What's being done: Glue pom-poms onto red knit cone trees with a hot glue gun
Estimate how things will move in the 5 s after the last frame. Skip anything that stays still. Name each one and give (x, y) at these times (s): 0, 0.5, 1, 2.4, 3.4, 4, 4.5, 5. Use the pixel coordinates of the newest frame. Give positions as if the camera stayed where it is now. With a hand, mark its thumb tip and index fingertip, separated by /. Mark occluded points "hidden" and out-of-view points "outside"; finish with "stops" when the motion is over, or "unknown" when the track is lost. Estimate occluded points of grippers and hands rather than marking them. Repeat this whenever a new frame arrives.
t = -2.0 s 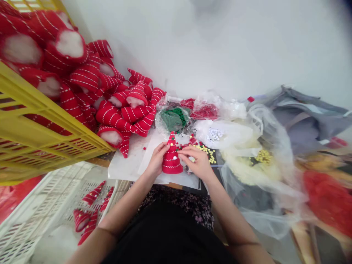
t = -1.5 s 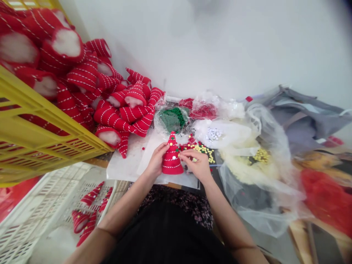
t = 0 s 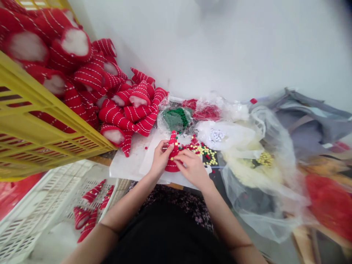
red knit cone tree: (173, 156) (174, 156) (176, 155) (177, 155) (96, 205) stops
red knit cone tree: (115, 117) (115, 117) (115, 117) (115, 117) (115, 117) (115, 117) (124, 117) (167, 156)
white hot glue gun: hidden hidden hidden hidden (204, 175) (204, 175) (202, 172) (211, 166)
left hand: (175, 145)/(172, 143) (173, 144)/(171, 143) (173, 144)/(171, 144) (174, 146)/(172, 144) (69, 197)/(72, 196) (147, 140)/(143, 142) (136, 121)/(137, 116) (164, 133)/(163, 136)
right hand: (177, 158)/(172, 161) (179, 156)/(176, 158) (184, 152)/(181, 152) (180, 147)/(178, 145) (207, 158)/(204, 155) (213, 165)/(208, 163) (204, 180)/(209, 179) (210, 175)/(217, 170)

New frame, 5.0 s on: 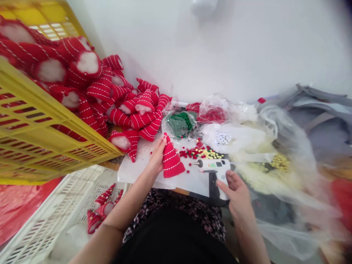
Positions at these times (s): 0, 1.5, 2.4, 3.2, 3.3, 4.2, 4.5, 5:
red knit cone tree: (172, 161) (173, 164) (173, 166) (174, 167) stops
white hot glue gun: (217, 171) (202, 185) (200, 180) (204, 177) (204, 178) (199, 187) (203, 183) (200, 182)
left hand: (168, 138)/(167, 141) (173, 151)/(177, 143) (174, 153)/(178, 143) (173, 153)/(178, 142) (173, 153)/(178, 143) (179, 152)/(179, 143) stops
right hand: (216, 180)/(224, 175) (197, 188)/(198, 196) (195, 184)/(193, 185) (198, 181)/(199, 191) (199, 181)/(198, 187) (194, 190)/(194, 190) (198, 187)/(196, 184) (195, 185)/(195, 185)

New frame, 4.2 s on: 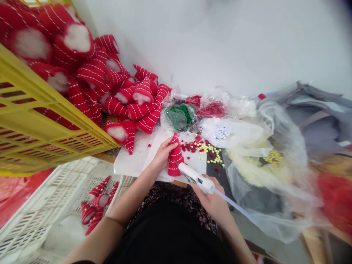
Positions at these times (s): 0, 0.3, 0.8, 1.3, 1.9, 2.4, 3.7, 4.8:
white hot glue gun: (199, 180) (203, 176) (200, 175) (204, 169) (206, 169) (201, 163) (200, 160) (204, 170)
left hand: (179, 144)/(179, 135) (178, 144)/(179, 136) (179, 144)/(179, 135) (177, 144)/(179, 136) (175, 144)/(178, 136) (175, 150)/(180, 139) (177, 151)/(179, 140) (173, 147)/(174, 138)
right hand: (194, 183)/(193, 183) (198, 179)/(196, 177) (194, 177)/(194, 178) (197, 173)/(196, 173) (199, 173)/(199, 170) (192, 168)/(193, 164) (191, 165)/(192, 163) (193, 151)/(191, 150)

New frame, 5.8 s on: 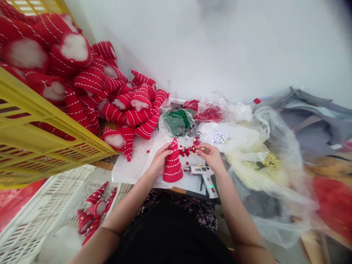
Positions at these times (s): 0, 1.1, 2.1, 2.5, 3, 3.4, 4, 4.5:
right hand: (194, 151)/(195, 149) (176, 160)/(171, 161) (191, 154)/(188, 154) (194, 149)/(191, 147) (190, 145)/(188, 146) (178, 156)/(175, 156) (182, 151)/(181, 150) (176, 147)/(173, 147)

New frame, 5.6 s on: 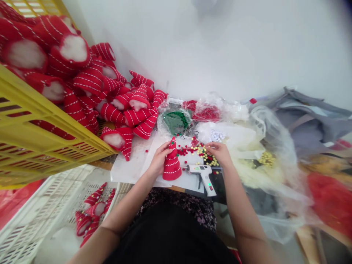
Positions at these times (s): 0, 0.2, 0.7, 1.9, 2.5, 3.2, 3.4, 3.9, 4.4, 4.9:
right hand: (205, 146)/(204, 147) (210, 143)/(209, 144) (209, 141)/(206, 142) (183, 158)/(179, 153) (179, 161)/(177, 161) (200, 151)/(197, 150) (200, 151)/(197, 150) (192, 148)/(191, 148) (183, 152)/(179, 152) (171, 166)/(169, 169)

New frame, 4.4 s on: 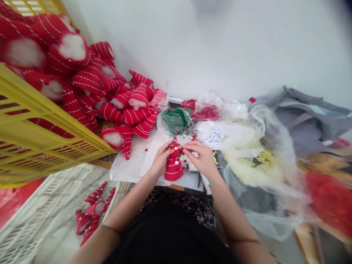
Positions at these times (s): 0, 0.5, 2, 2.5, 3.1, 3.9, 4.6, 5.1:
red knit cone tree: (174, 163) (172, 161) (173, 163) (156, 171) (161, 173) (116, 194) (66, 218) (66, 218)
red knit cone tree: (113, 137) (113, 137) (113, 137) (113, 137) (113, 137) (110, 138) (157, 162) hidden
white hot glue gun: (202, 177) (202, 177) (202, 177) (202, 177) (202, 177) (202, 172) (221, 180) (215, 176)
left hand: (175, 150)/(175, 142) (176, 150)/(176, 142) (171, 150)/(171, 143) (154, 156)/(155, 147) (159, 156)/(160, 147) (123, 156)/(116, 141) (153, 169)/(149, 160) unknown
right hand: (182, 151)/(178, 150) (170, 165)/(168, 168) (180, 160)/(179, 162) (171, 162)/(169, 164) (168, 163)/(167, 164) (204, 180)/(208, 181) (210, 183)/(215, 183) (203, 178)/(199, 178)

